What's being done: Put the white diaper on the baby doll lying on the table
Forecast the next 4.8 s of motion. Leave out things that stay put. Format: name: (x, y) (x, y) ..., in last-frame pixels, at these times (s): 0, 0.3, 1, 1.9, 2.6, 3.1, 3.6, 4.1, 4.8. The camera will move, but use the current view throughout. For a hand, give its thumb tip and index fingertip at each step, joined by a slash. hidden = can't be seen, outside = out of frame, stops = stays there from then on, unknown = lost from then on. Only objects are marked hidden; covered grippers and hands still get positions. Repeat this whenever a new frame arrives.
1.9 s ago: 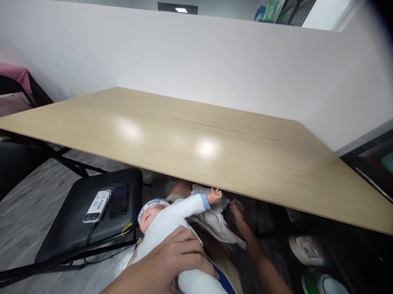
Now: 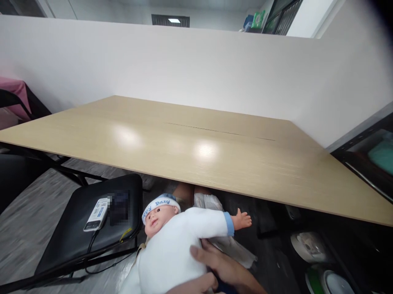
baby doll in white outfit: (173, 257) (177, 257) (229, 187) (211, 151) (209, 127) (208, 123) stops
right hand: (195, 242)/(187, 235) (191, 252)/(191, 225) unknown

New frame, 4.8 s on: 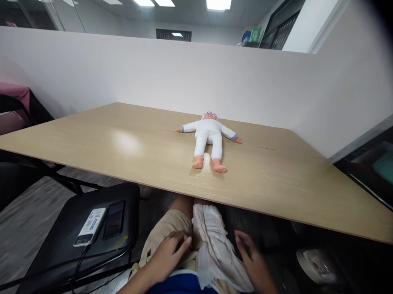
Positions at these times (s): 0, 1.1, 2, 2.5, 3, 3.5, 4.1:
white diaper with orange print: (216, 247) (221, 261) (213, 225) (204, 210) stops
left hand: (191, 238)/(189, 251) (218, 263)/(214, 247) (187, 198)/(189, 199) (183, 158)/(179, 163) (183, 168)/(177, 175) (188, 152)/(197, 144) (200, 158)/(222, 161)
right hand: (238, 239)/(236, 234) (231, 238)/(225, 244) (254, 212)/(252, 210) (245, 170)/(244, 171) (206, 189)/(207, 171) (200, 186)/(196, 172) (191, 202)/(197, 178)

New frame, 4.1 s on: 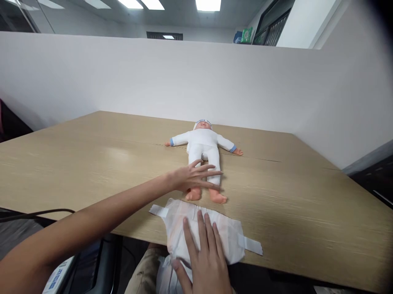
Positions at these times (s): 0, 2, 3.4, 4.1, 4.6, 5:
baby doll in white outfit: (203, 144) (200, 136) (201, 140) (201, 141) (201, 153) (201, 153)
white diaper with orange print: (196, 253) (199, 172) (197, 170) (197, 170) (198, 166) (200, 152)
left hand: (192, 183)/(220, 188) (209, 138)/(214, 127) (176, 179)/(187, 174) (178, 198)/(186, 177) (186, 163)/(188, 166) (193, 137)/(194, 141)
right hand: (180, 255)/(187, 220) (197, 154)/(192, 149) (230, 178)/(219, 178) (223, 190)/(215, 176) (213, 170)/(211, 171) (214, 141)/(212, 146)

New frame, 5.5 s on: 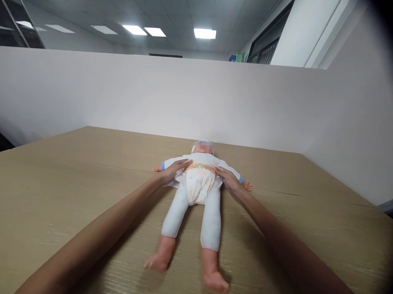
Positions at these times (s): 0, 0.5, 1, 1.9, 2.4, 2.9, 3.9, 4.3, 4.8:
white diaper with orange print: (200, 183) (200, 210) (199, 220) (198, 220) (196, 222) (196, 222) (200, 216) (195, 214) (196, 215)
left hand: (194, 162)/(196, 167) (191, 177)/(187, 189) (235, 214)/(230, 204) (226, 213)/(224, 198) (224, 214)/(224, 195) (225, 214)/(226, 191) (196, 190)/(200, 182) (178, 189)/(178, 181) (170, 191)/(166, 192)
right hand: (213, 168)/(210, 172) (223, 189)/(219, 198) (234, 210)/(230, 211) (238, 218)/(253, 229) (221, 194)/(230, 207) (226, 194)/(230, 209) (218, 195)/(219, 205) (214, 198)/(219, 204) (214, 195)/(225, 199)

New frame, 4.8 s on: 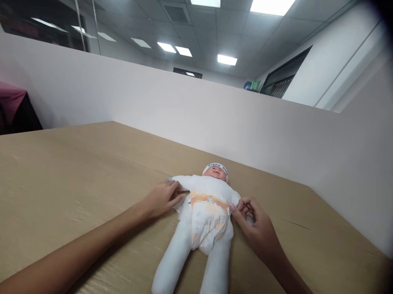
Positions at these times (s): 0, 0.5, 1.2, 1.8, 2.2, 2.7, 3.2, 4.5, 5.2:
left hand: (185, 194)/(180, 194) (178, 200)/(170, 201) (193, 188)/(187, 199) (214, 187)/(199, 198) (210, 189)/(201, 198) (212, 192)/(197, 197) (199, 203)/(197, 203) (200, 240)/(196, 232) (196, 248)/(195, 235)
right hand: (230, 205)/(238, 212) (184, 217)/(185, 214) (183, 214)/(189, 205) (212, 170)/(201, 180) (210, 171)/(201, 183) (210, 172)/(201, 186) (205, 225)/(205, 238) (212, 243)/(217, 243) (219, 254)/(221, 249)

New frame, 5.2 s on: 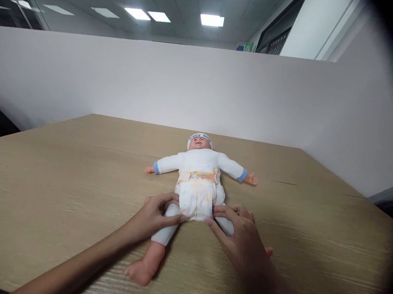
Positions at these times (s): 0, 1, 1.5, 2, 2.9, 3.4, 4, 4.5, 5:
white diaper with orange print: (198, 196) (199, 198) (199, 196) (199, 196) (203, 201) (201, 200) (206, 193) stops
left hand: (187, 217)/(186, 207) (186, 217)/(181, 202) (190, 212)/(185, 204) (187, 212)/(179, 200) (198, 223)/(192, 211) (198, 206)/(195, 197) (196, 187)/(198, 191) (195, 199)/(195, 193) (198, 216)/(199, 190)
right hand: (209, 219)/(212, 215) (207, 208)/(220, 218) (209, 206)/(206, 207) (207, 205)/(207, 207) (211, 207)/(206, 210) (209, 213)/(209, 217) (218, 195)/(211, 191) (212, 206)/(213, 205) (203, 218)/(208, 214)

